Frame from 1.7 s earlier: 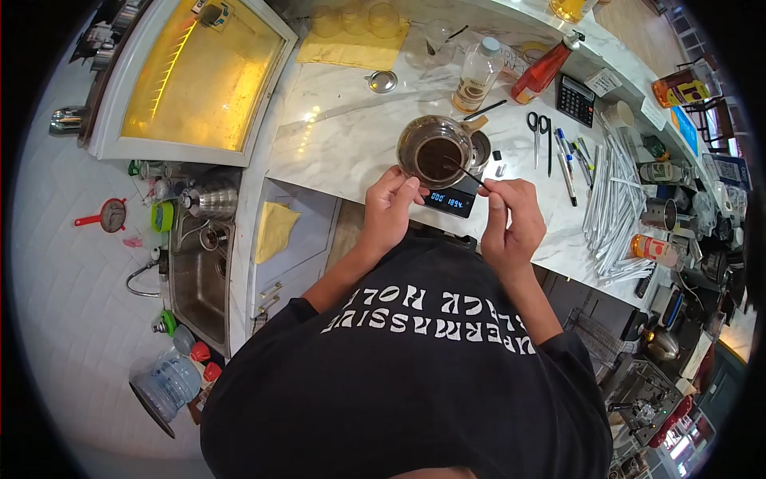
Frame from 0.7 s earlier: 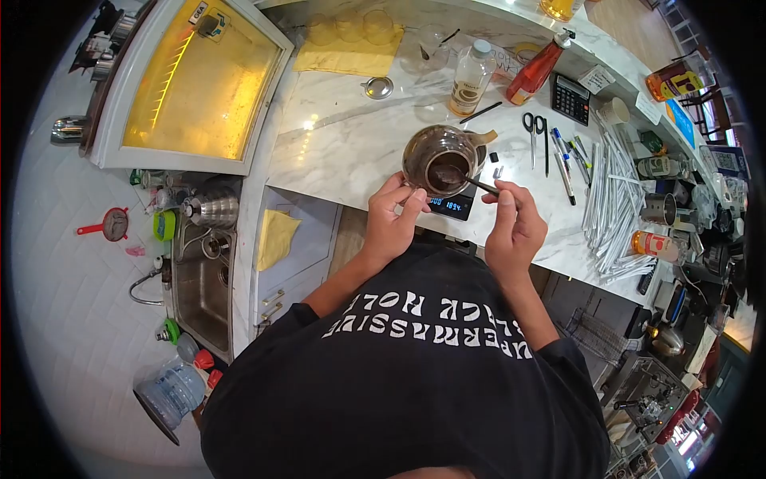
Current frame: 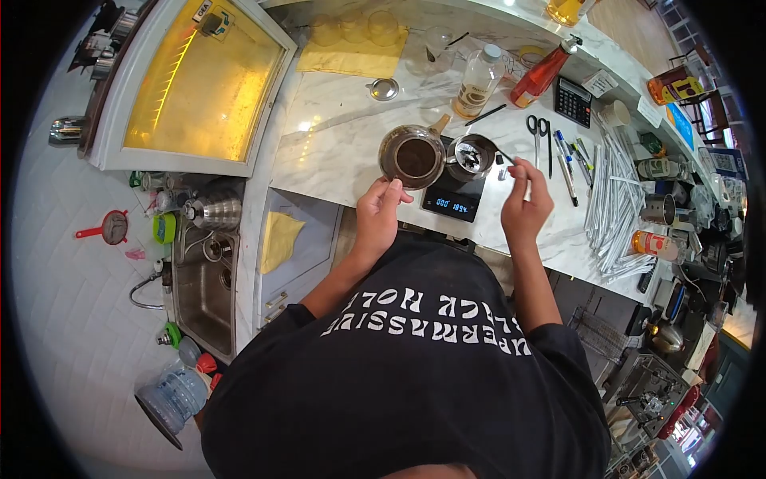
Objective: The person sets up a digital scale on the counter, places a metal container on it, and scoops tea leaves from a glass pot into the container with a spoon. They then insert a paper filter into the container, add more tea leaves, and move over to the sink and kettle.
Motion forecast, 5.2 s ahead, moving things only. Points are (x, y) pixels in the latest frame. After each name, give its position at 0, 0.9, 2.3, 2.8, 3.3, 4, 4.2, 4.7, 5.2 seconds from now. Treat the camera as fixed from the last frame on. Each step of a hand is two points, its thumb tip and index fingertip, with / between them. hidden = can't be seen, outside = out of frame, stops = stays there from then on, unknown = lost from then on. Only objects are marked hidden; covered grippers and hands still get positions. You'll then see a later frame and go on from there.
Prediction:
glass pot with dark grounds: (412, 157) (430, 157) (440, 150) (423, 143) (436, 147) (448, 152) stops
long dark spoon: (499, 152) (483, 173) (505, 168) (494, 160) (499, 160) (470, 175) (473, 177) (484, 169) (484, 166)
left hand: (393, 181)/(406, 200) (410, 184)/(419, 202) (426, 183)/(431, 194) (411, 173)/(420, 189) (422, 178)/(431, 191) (430, 186)/(437, 199) stops
right hand: (517, 168)/(516, 160) (508, 192)/(505, 182) (551, 180)/(539, 170) (507, 177)/(507, 168) (524, 181)/(523, 170) (486, 188)/(486, 179) (490, 188)/(489, 179) (513, 179)/(506, 170) (504, 181)/(499, 170)

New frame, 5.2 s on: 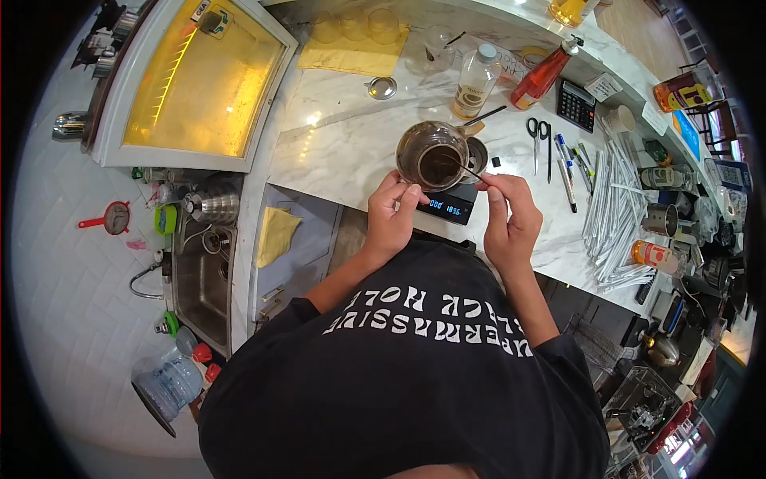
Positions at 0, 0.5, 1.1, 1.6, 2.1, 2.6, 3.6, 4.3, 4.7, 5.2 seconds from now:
glass pot with dark grounds: (432, 156) (437, 156) (435, 157) (408, 150) (407, 152) (431, 157) (436, 158) (416, 154) (414, 158) (392, 160)
long dark spoon: (469, 171) (460, 175) (464, 175) (505, 160) (492, 165) (456, 179) (474, 170) (494, 164) (495, 166) (416, 167)
left hand: (416, 188)/(424, 200) (417, 187)/(425, 201) (417, 189)/(424, 202) (391, 179)/(407, 192) (394, 182)/(406, 193) (413, 189)/(421, 202) (417, 187)/(426, 201) (398, 179)/(413, 194) (395, 183)/(411, 197) (368, 179)/(378, 198)
right hand: (490, 187)/(484, 176) (479, 187)/(477, 177) (487, 188)/(484, 178) (532, 181)/(527, 169) (503, 184)/(500, 173) (472, 194)/(469, 185) (510, 182)/(501, 173) (503, 184)/(502, 174) (516, 185)/(512, 174) (411, 161)/(415, 153)

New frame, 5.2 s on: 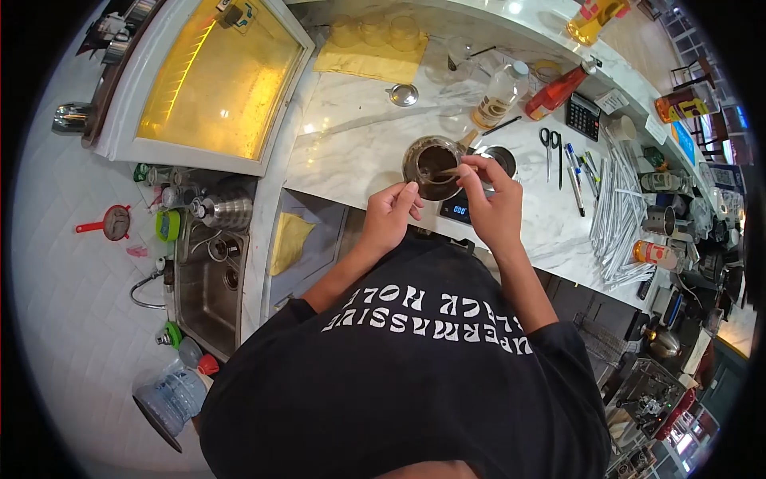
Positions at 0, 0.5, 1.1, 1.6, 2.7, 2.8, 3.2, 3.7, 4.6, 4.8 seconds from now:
glass pot with dark grounds: (433, 166) (416, 171) (420, 174) (421, 174) (414, 177) stops
long dark spoon: (445, 174) (426, 173) stops
round metal filter press: (491, 167) (491, 167) (492, 165) (493, 166) (493, 163) (494, 164) (498, 163) (534, 199) (512, 234) (508, 231)
left hand: (413, 185)/(419, 204) (396, 180)/(398, 197) (403, 181)/(402, 195) (406, 185)/(401, 197) (398, 187)/(392, 193) (396, 186)/(391, 189) (390, 189)/(383, 183) (378, 205)/(369, 186) (407, 234)/(402, 216) (407, 234)/(401, 217)
right hand: (463, 169)/(463, 162) (507, 175)/(512, 168) (496, 171)/(500, 164) (500, 168)/(503, 163) (506, 163)/(510, 157) (506, 163)/(510, 157) (515, 164)/(520, 159) (541, 201)/(545, 197) (514, 237)/(517, 234) (510, 234)/(513, 230)

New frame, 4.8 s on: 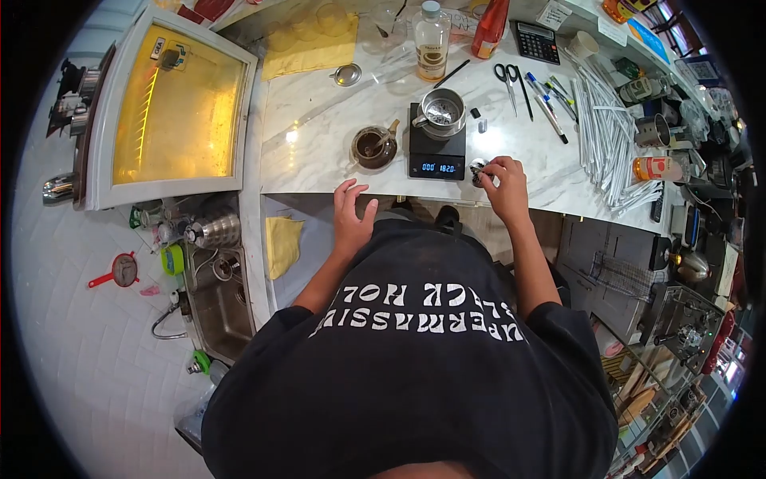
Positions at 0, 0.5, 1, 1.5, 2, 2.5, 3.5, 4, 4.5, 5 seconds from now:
round metal filter press: (480, 174) (446, 168) (375, 153) (365, 144) stops
left hand: (374, 202)/(365, 188) (345, 188)/(336, 178) (317, 197)/(310, 189) (307, 197)/(301, 189) (304, 193)/(297, 186) (304, 193)/(298, 185) (337, 224)/(328, 215) (349, 247)/(340, 239) (296, 284)/(288, 276) (289, 332)/(285, 327)
right hand: (483, 176)/(486, 171) (448, 172)/(451, 166) (367, 160)/(368, 152) (356, 145)/(355, 139) (359, 147)/(360, 142) (360, 149)/(360, 138) (398, 172)/(399, 151) (418, 198)/(418, 181) (325, 226)/(322, 211) (272, 276)/(265, 265)

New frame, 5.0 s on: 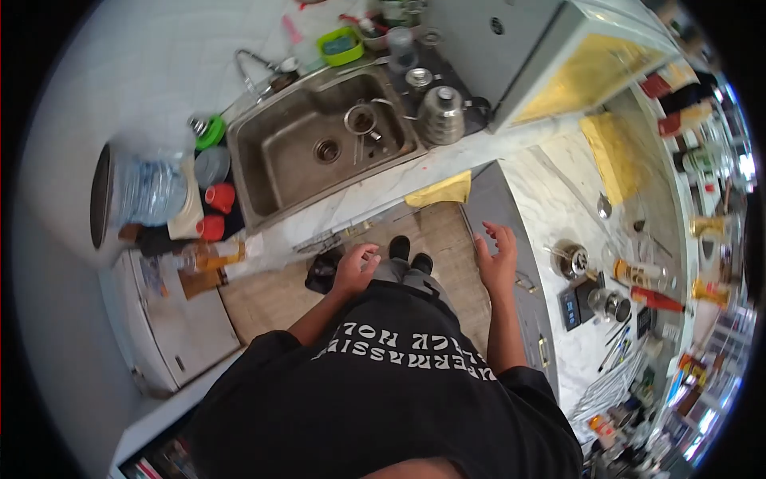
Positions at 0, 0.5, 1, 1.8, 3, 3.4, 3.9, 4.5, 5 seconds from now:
round white paper filter: hidden hidden hidden (258, 248) (491, 322) (562, 328) (615, 332) (632, 322) (621, 309)
left hand: (377, 260)/(374, 249) (329, 291)/(326, 282) (267, 313)/(264, 306) (248, 303)/(249, 297) (479, 315)/(479, 313) (560, 319)/(557, 318) (614, 324)/(609, 322) (635, 315)/(634, 309) (626, 299)/(627, 288)
right hand: (477, 238)/(484, 226) (395, 243)/(397, 226) (290, 263)/(294, 251) (257, 249)/(260, 245) (500, 331)/(496, 329) (565, 337)/(560, 334) (618, 343)/(614, 339) (634, 328)/(630, 328) (624, 314)/(625, 313)

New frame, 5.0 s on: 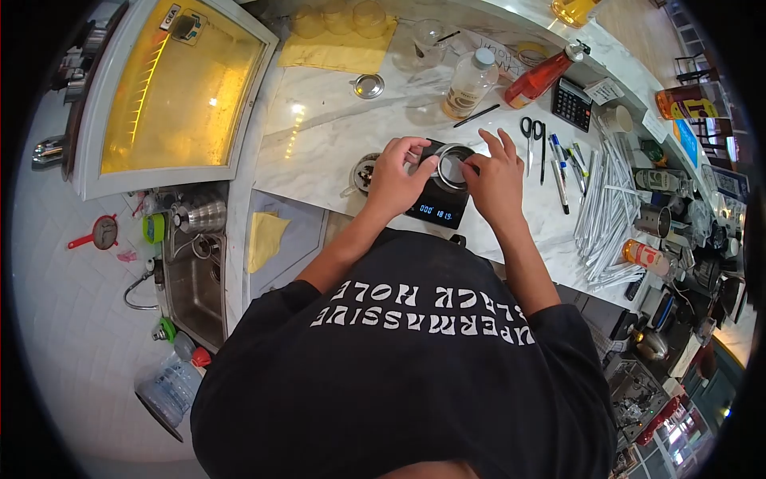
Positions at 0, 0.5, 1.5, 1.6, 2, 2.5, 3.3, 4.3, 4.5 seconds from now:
left hand: (434, 161)/(426, 145) (445, 168)/(436, 148) (429, 165)/(429, 154) (428, 165)/(429, 154) (432, 172)/(431, 164) (432, 174)/(430, 172) stops

